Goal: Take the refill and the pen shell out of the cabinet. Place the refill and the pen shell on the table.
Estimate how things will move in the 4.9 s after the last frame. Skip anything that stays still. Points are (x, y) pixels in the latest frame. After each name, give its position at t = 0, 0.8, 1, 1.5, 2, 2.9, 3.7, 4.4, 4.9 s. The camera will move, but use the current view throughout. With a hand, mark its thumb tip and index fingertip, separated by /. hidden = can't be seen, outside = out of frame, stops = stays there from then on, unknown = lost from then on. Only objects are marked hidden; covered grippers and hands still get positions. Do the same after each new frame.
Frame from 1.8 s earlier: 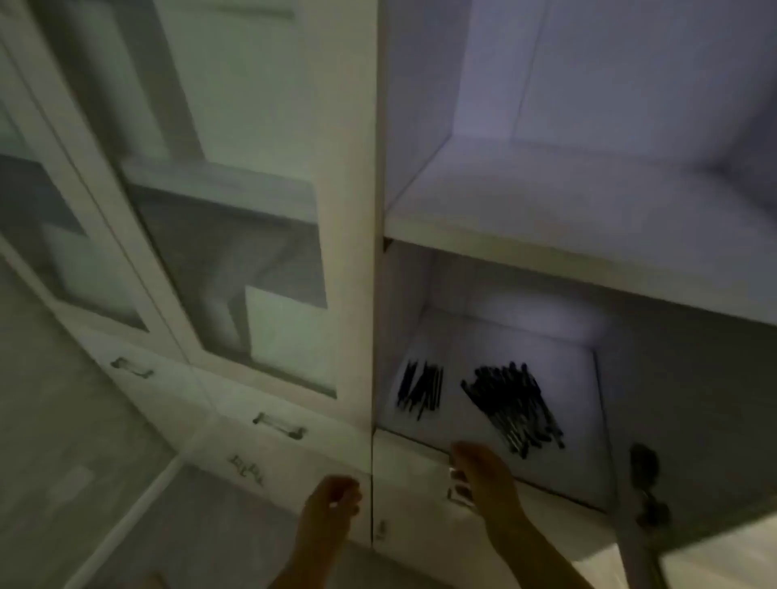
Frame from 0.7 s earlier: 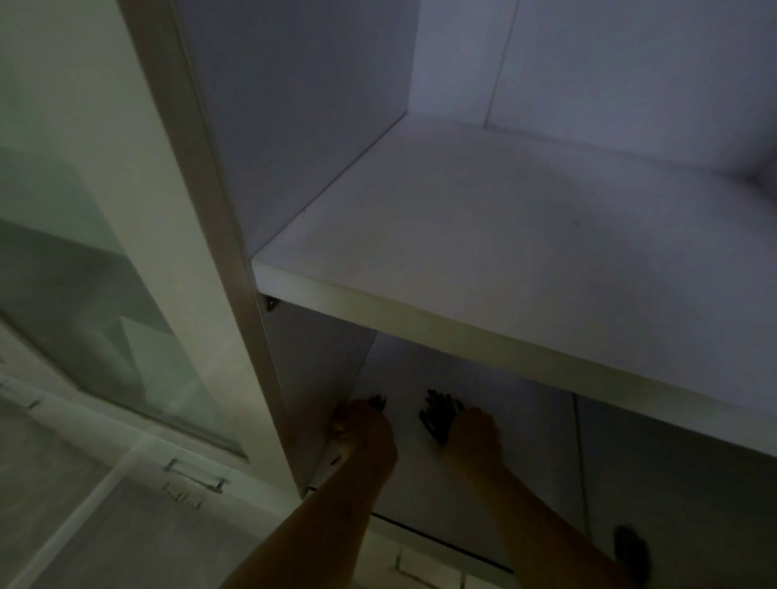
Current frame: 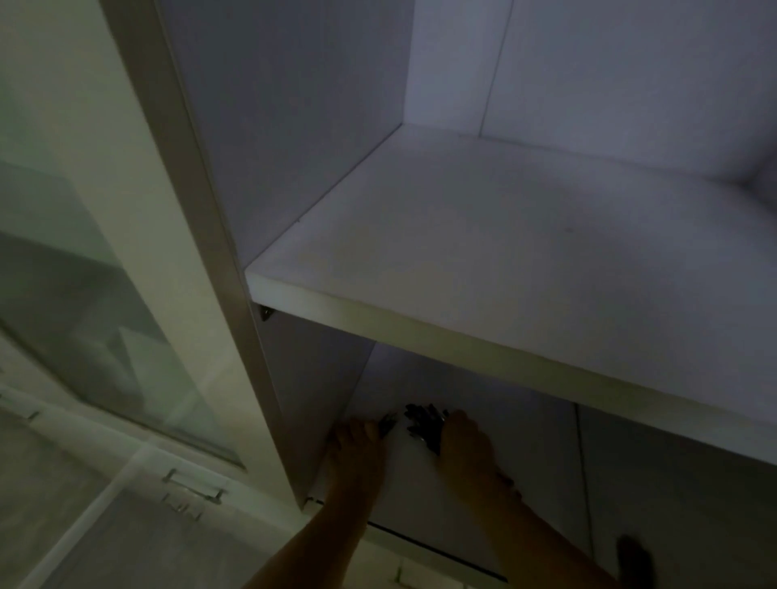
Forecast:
bunch of thin black refills: (381, 427) (326, 498) (268, 567) outside hidden hidden hidden hidden hidden
bunch of black and clear pens: (435, 432) (430, 470) (401, 537) outside hidden hidden hidden hidden hidden
left hand: (369, 457)/(363, 455) (335, 496)/(330, 498) (285, 563)/(283, 574) outside unknown
right hand: (442, 439)/(454, 418) (410, 468)/(410, 473) (381, 531)/(382, 537) outside unknown

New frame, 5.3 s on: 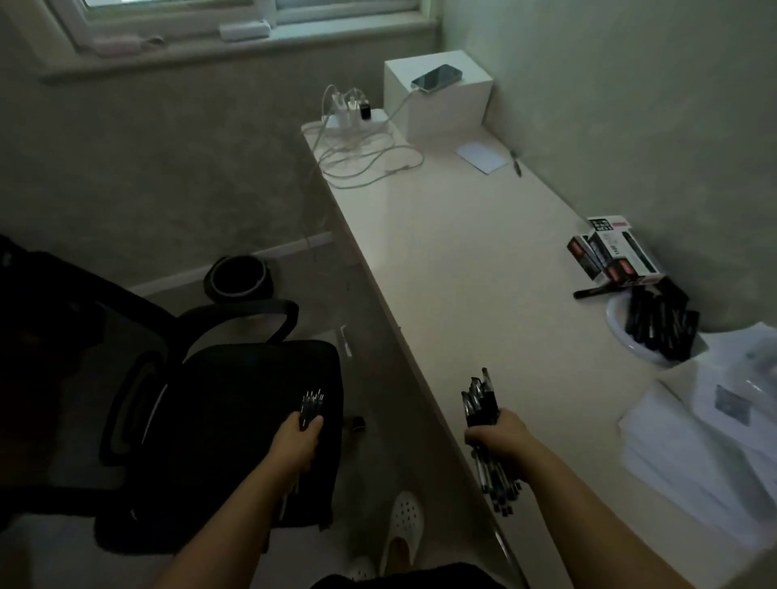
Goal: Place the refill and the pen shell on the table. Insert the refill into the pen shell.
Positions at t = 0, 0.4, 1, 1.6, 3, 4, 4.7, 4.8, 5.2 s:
bunch of thin black refills: (310, 410) (360, 326) (468, 250) (470, 252) (470, 241) (440, 237) (439, 237) (440, 235) (428, 241)
bunch of black and clear pens: (489, 441) (498, 382) (519, 344) (522, 328) (522, 310) (511, 308) (509, 307) (510, 308) (515, 321)
left hand: (319, 417)/(319, 421) (366, 339)/(362, 345) (459, 271)/(450, 274) (457, 271)/(451, 271) (492, 269)/(498, 235) (479, 271)/(490, 240) (484, 262)/(494, 240) stops
right hand: (467, 441)/(476, 429) (476, 377)/(487, 371) (504, 333)/(525, 338) (511, 330)/(530, 333) (507, 283)/(557, 310) (498, 289)/(531, 296) (500, 283)/(515, 288) (499, 284)/(515, 286) (516, 266)/(519, 274)

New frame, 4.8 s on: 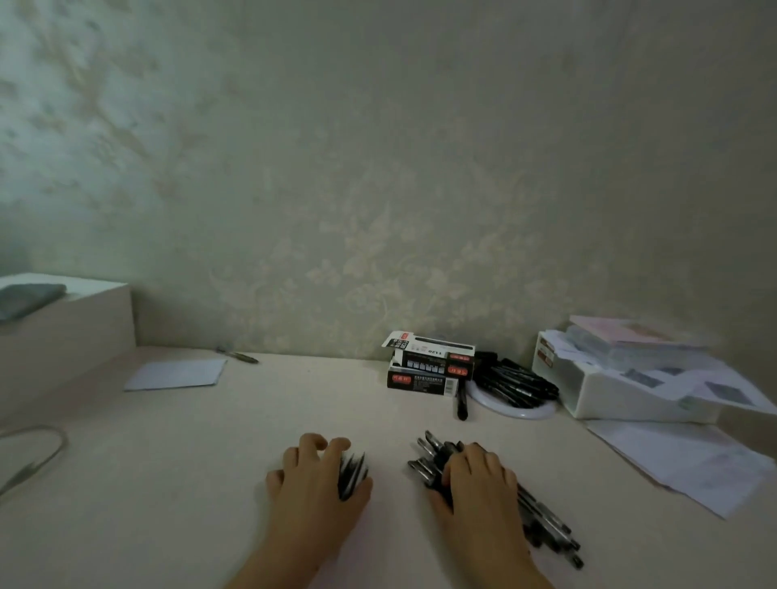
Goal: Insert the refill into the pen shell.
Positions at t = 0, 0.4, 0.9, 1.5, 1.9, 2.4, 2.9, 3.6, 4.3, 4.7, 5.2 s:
bunch of thin black refills: (351, 479) (338, 522) stops
bunch of black and clear pens: (483, 492) (506, 493) stops
clear pen shell with black grip: hidden (435, 441) (400, 437) (366, 458) (368, 464) (366, 459) (355, 455) (365, 457) stops
pen cap with black clip: hidden (413, 426) (425, 428) (405, 435) (416, 457) (412, 456) (404, 490) (399, 484) stops
small silver pen tip cone: hidden hidden hidden hidden hidden hidden (389, 447) (401, 458) (401, 453) (404, 453) (415, 447)
left hand: (372, 472)/(350, 434) (366, 467)/(354, 439) (413, 429)/(412, 434) (394, 451)/(391, 463) (401, 458)/(389, 468) (407, 456)/(368, 467) (382, 448)/(372, 452) (399, 455)/(397, 453) (396, 447)/(397, 445) stops
right hand: (424, 480)/(436, 462) (422, 432)/(433, 439) (406, 431)/(398, 435) (399, 451)/(395, 451) (407, 460)/(402, 459) (409, 447)/(404, 452) (405, 487)/(409, 484) (401, 457)/(395, 462) (406, 455)/(402, 451) (406, 452)/(403, 450) (412, 444)/(410, 442)

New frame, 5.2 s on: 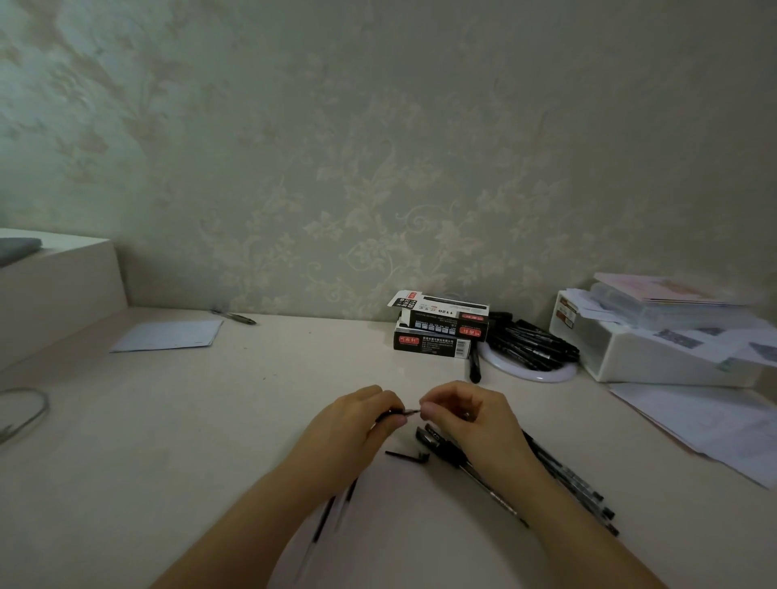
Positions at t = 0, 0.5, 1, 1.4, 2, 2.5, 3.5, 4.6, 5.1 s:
clear pen shell with black grip: (374, 419) (366, 416) (374, 412) (376, 415) (345, 416) (347, 427) (372, 418) (368, 417) (369, 427)
small silver pen tip cone: (425, 409) (410, 435) (396, 461) (396, 461) (396, 461) (396, 461) (396, 461) hidden (428, 402)
thin pen refill: (409, 412) (397, 402) (403, 394) (408, 396) (522, 380) hidden hidden hidden hidden
thin black ink refill: hidden hidden hidden hidden (358, 463) (360, 434) (454, 389) (399, 398) (399, 416)
left hand: (404, 410)/(407, 410) (392, 402)/(401, 396) (400, 401)/(414, 391) (407, 405)/(420, 397) (380, 427)/(356, 423) (360, 431)/(344, 437) (404, 406)/(412, 409) (398, 401)/(408, 386) (400, 415)/(411, 416)
right hand: (422, 407)/(419, 404) (393, 457)/(378, 461) (412, 398)/(403, 405) (410, 396)/(401, 394) (518, 381)/(511, 385) (513, 404)/(508, 413) (482, 372)/(461, 378) (387, 443)/(384, 421) (427, 399)/(427, 407)

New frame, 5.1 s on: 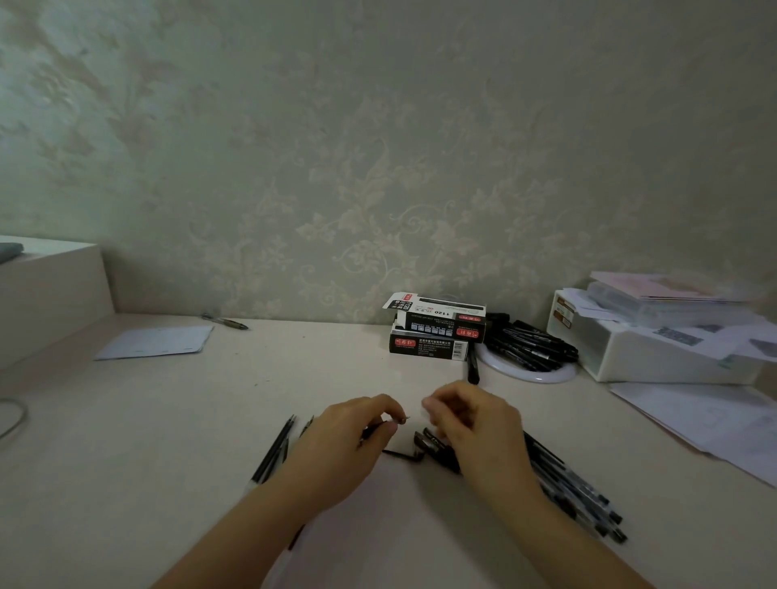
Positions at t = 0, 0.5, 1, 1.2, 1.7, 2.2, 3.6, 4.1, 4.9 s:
clear pen shell with black grip: (365, 432) (371, 435) (374, 429) (373, 429) (372, 428) (350, 411) (368, 425) (270, 412) (241, 459)
pen cap with black clip: (404, 455) (404, 455) (404, 455) (404, 455) (404, 455) (404, 457) (410, 428) (286, 394) (277, 414)
small silver pen tip cone: (426, 404) (407, 427) (413, 421) (413, 422) (414, 423) (389, 399) hidden hidden hidden
left hand: (397, 419)/(408, 420) (409, 430)/(405, 430) (405, 426)/(415, 422) (407, 427)/(417, 422) (406, 426)/(416, 422) (376, 406)/(383, 402) (403, 426)/(402, 429) (268, 400)/(269, 399) (405, 398)/(400, 411)
right hand: (424, 402)/(425, 410) (407, 426)/(403, 422) (413, 411)/(414, 430) (415, 403)/(416, 431) (413, 409)/(411, 427) (402, 430)/(400, 416) (409, 432)/(402, 421) (414, 448)/(432, 444) (430, 388)/(431, 414)

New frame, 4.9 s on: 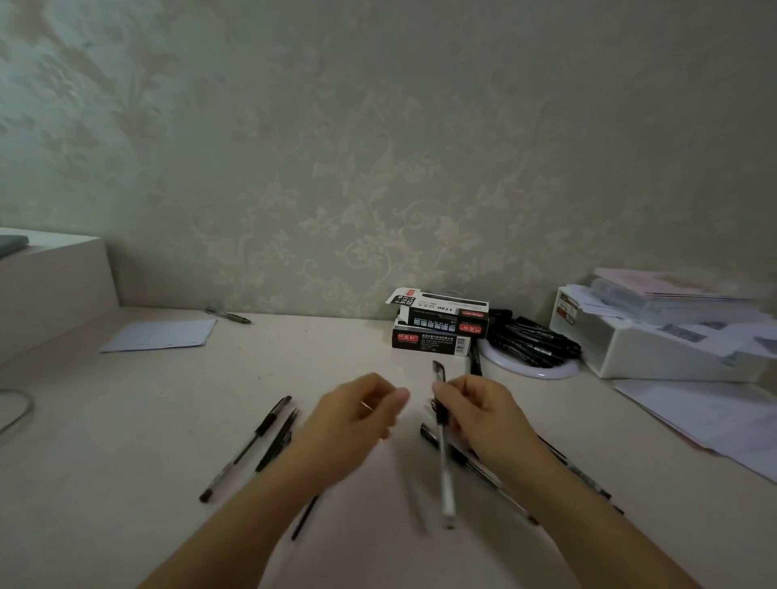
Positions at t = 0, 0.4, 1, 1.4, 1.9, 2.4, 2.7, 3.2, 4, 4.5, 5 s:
clear pen shell with black grip: (444, 447) (395, 412) (377, 413) (361, 394) (376, 415) (382, 415) (381, 415) (385, 416) (382, 411) (394, 408) (358, 405)
pen cap with black clip: (439, 375) (418, 409) (415, 410) (411, 429) (409, 442) stops
small silver pen tip cone: hidden hidden hidden (382, 382) (406, 409) (411, 413) (413, 412) (415, 411) (410, 438) (406, 454) (406, 454)
thin pen refill: hidden hidden hidden hidden hidden hidden hidden hidden (406, 400) (428, 392) (523, 346)
left hand: (408, 391)/(402, 405) (409, 410)/(416, 417) (412, 401)/(377, 429) (377, 387)/(360, 398) (393, 411)/(386, 412) (406, 410)/(407, 422) (407, 411)/(408, 417) (407, 410)/(413, 408) (386, 406)/(408, 394) (407, 406)/(438, 385) (377, 400)/(374, 396)
right hand: (433, 382)/(434, 407) (414, 398)/(410, 408) (411, 395)/(410, 410) (411, 430)/(416, 429) (403, 413)/(410, 408) (412, 410)/(411, 410) (414, 396)/(413, 407) (416, 407)/(416, 408) (410, 443)/(398, 447) (417, 396)/(405, 397) (524, 349)/(511, 350)

